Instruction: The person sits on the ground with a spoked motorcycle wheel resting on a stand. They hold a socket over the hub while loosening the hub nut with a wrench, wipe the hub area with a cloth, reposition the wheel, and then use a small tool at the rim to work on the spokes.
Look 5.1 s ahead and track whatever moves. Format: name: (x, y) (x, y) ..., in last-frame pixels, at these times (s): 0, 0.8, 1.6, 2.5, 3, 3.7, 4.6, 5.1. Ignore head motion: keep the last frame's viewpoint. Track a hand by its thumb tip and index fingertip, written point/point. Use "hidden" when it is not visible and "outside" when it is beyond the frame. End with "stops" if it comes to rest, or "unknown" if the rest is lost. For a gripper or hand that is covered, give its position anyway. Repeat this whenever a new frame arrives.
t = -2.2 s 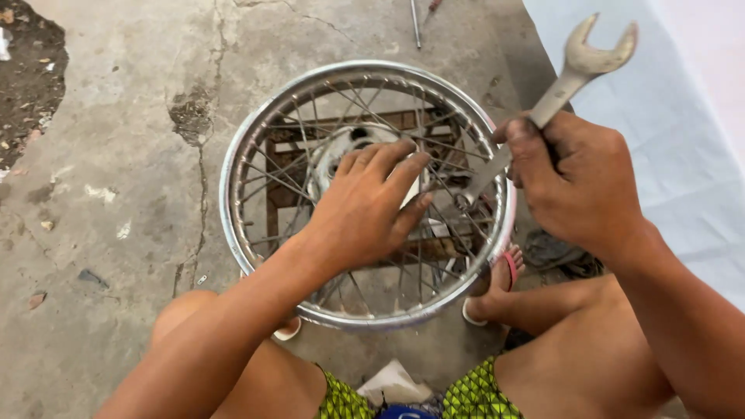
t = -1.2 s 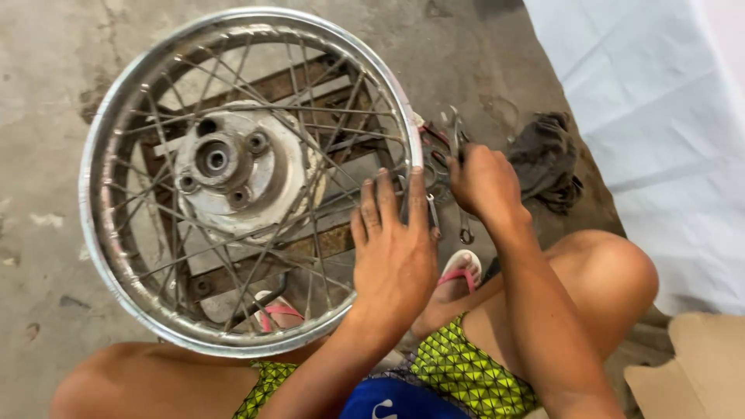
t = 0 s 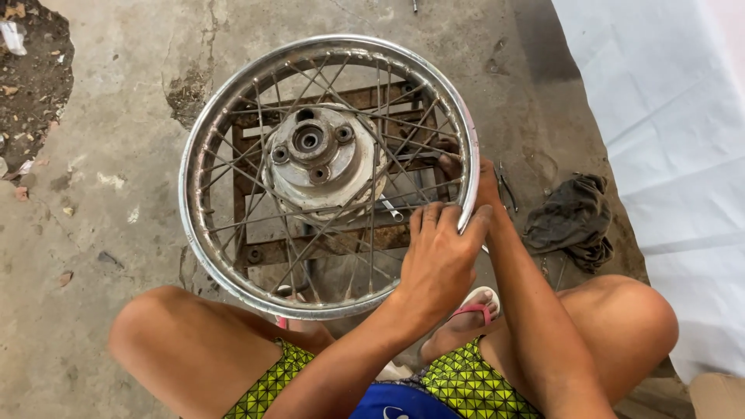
spoked motorcycle wheel: (328, 176) (330, 173) (283, 196) (313, 177) (313, 173) (310, 177) (303, 180) (304, 178)
small dark spoke wrench: hidden (560, 147) (409, 170) (474, 142) (479, 152) (491, 167) (497, 140) (493, 190)
left hand: (465, 237)/(486, 210) (466, 240)/(469, 210) (399, 220)/(397, 204) (362, 186)/(343, 109) (367, 179)/(360, 117) stops
right hand: (443, 159)/(442, 157) (618, 114)/(614, 102) (403, 156)/(388, 160) (469, 124)/(472, 105) (481, 137)/(484, 123) (494, 164)/(500, 156) (499, 161)/(486, 121) (512, 197)/(506, 183)

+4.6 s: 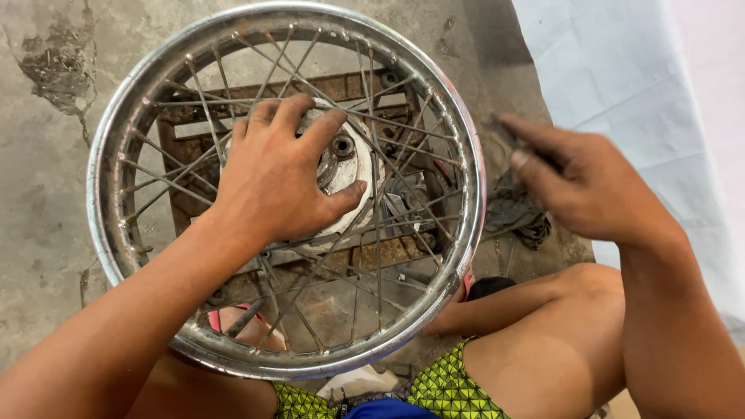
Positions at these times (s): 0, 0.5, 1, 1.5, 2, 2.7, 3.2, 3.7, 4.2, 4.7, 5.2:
spoked motorcycle wheel: (285, 190) (287, 188) (285, 190) (284, 190) (288, 186) (289, 192) (303, 185) (298, 186) (304, 192) (293, 174) (258, 166)
small dark spoke wrench: (512, 142) (499, 193) (486, 181) (492, 195) (481, 160) (458, 136) (495, 169) (503, 193) (506, 181) (505, 159) (469, 171)
left hand: (356, 184)/(340, 110) (356, 185)/(343, 110) (355, 185)/(342, 109) (354, 195)/(345, 115) (347, 195)/(349, 117) (422, 324)/(423, 251) (412, 341)/(427, 279) (378, 342)/(423, 272) (146, 174)/(76, 139) (96, 167)/(99, 153) (220, 131)/(138, 80)
right hand: (517, 166)/(497, 119) (522, 202)/(511, 186) (485, 170)/(481, 160) (539, 141)/(516, 174) (491, 61)/(480, 92) (453, 108)/(448, 104) (509, 152)/(513, 142) (523, 196)/(531, 186) (524, 165)/(500, 187) (496, 151)/(475, 181) (464, 167)/(456, 176)

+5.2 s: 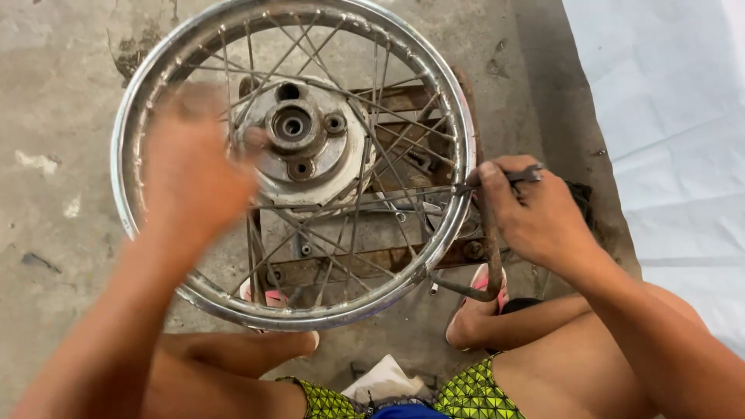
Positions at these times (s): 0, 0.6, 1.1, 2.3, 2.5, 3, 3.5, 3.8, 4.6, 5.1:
spoked motorcycle wheel: (294, 159) (272, 161) (267, 163) (278, 172) (287, 181) (287, 172) (287, 172) (287, 172) (251, 137) (263, 130)
small dark spoke wrench: (498, 180) (477, 192) (471, 212) (457, 91) (457, 91) (457, 91) (442, 141) (481, 169) (398, 147) (418, 164)
rusty metal stand: (363, 189) (363, 189) (363, 189) (350, 205) (353, 208) (342, 171) stops
left hand: (265, 126)/(203, 80) (408, 293)/(429, 238) (408, 291)/(424, 240) (399, 312)/(402, 260) (431, 289)/(429, 243) (450, 151)/(456, 117) (444, 134)/(438, 116) (495, 133)/(487, 113) (387, 272)/(385, 217) (382, 265)/(394, 209)
right hand: (489, 172)/(482, 182) (463, 201)/(456, 188) (450, 217)/(454, 204) (508, 107)/(512, 127) (528, 111)/(527, 124) (454, 134)/(452, 130) (439, 166)/(446, 157) (478, 186)/(477, 195) (428, 169)/(428, 161) (448, 196)/(443, 175)

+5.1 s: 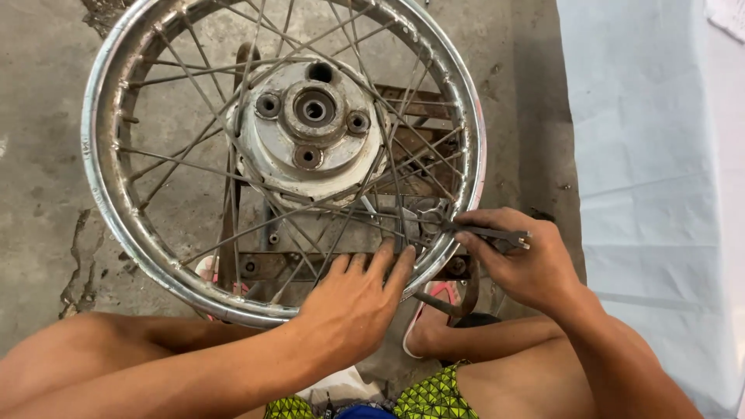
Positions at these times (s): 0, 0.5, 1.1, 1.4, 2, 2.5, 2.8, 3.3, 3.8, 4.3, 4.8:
spoked motorcycle wheel: (284, 140) (271, 144) (272, 149) (270, 151) (267, 150) (273, 147) stops
small dark spoke wrench: (489, 233) (453, 266) (449, 262) (468, 226) (498, 175) (518, 194) (509, 211) (491, 212) (452, 253) (453, 244) (464, 222)
left hand: (380, 299)/(402, 243) (398, 298)/(408, 246) (401, 298)/(407, 246) (397, 296)/(408, 247) stops
right hand: (463, 243)/(461, 222) (443, 261)/(443, 249) (452, 257)/(448, 244) (466, 231)/(466, 219) (498, 198)/(513, 130) (528, 228)/(506, 158) (499, 202)/(479, 213) (478, 219)/(481, 217) (455, 264)/(460, 249) (470, 222)/(474, 243) (478, 192)/(467, 224)

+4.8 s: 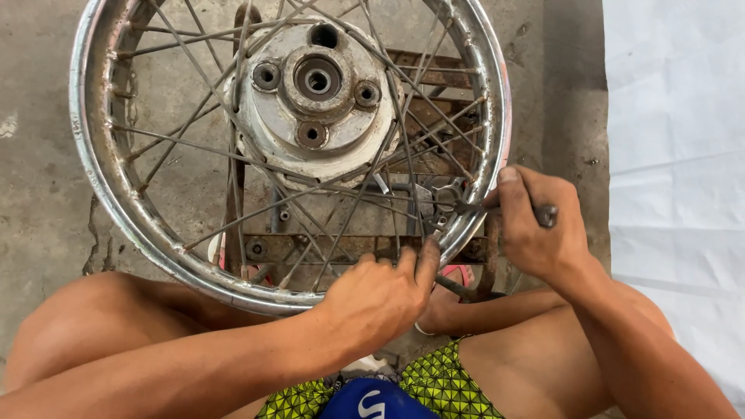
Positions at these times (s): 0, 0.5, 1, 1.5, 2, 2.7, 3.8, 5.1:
small dark spoke wrench: (503, 209) (504, 189) (505, 230) (511, 238) (509, 216) (497, 215) (520, 175) (503, 168)
left hand: (409, 282)/(429, 235) (414, 282)/(427, 233) (413, 281)/(427, 232) (413, 285)/(430, 233) (405, 293)/(429, 236) (428, 279)/(426, 228) (421, 276)/(423, 223) (402, 291)/(431, 238)
right hand: (507, 175)/(491, 209) (503, 144)/(489, 198) (514, 207)/(499, 239) (514, 217)/(497, 243) (516, 200)/(496, 217) (502, 203)/(488, 234) (539, 140)/(514, 181) (499, 160)/(499, 167)

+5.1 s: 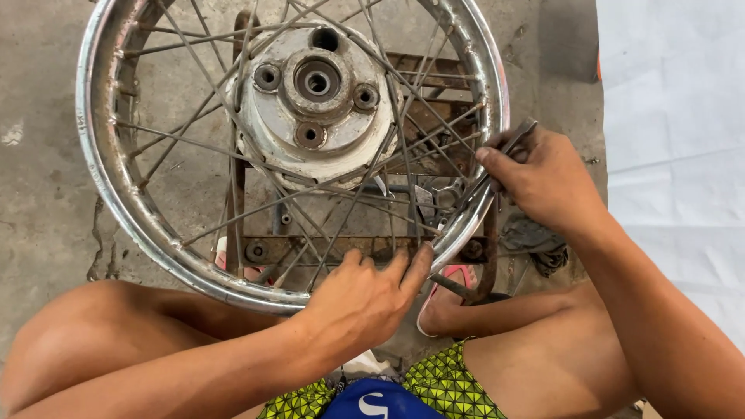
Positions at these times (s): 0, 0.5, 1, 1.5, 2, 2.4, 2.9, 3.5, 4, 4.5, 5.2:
spoked motorcycle wheel: (293, 119) (291, 117) (289, 119) (290, 120) (288, 119) (294, 120) (287, 120) (290, 120) (283, 118) stops
small dark spoke wrench: (492, 166) (480, 163) (477, 176) (474, 246) (511, 193) (503, 175) (477, 167) (472, 172) (443, 247) (512, 166) (473, 168)
left hand: (396, 292)/(423, 238) (394, 289)/(421, 238) (401, 283)/(421, 235) (398, 282)/(417, 234) (398, 282)/(415, 232) (397, 283)/(418, 234) (392, 285)/(416, 234) (394, 282)/(418, 233) (405, 275)/(416, 225) (412, 280)/(416, 227) (408, 282)/(413, 231)
right hand: (488, 158)/(489, 165) (496, 111)/(490, 111) (514, 116)/(500, 124) (471, 270)/(479, 275) (565, 160)/(552, 159) (543, 126)/(528, 128) (491, 116)/(482, 99) (493, 119)/(494, 121) (433, 288)/(435, 268) (554, 134)/(548, 144) (497, 112)/(491, 134)

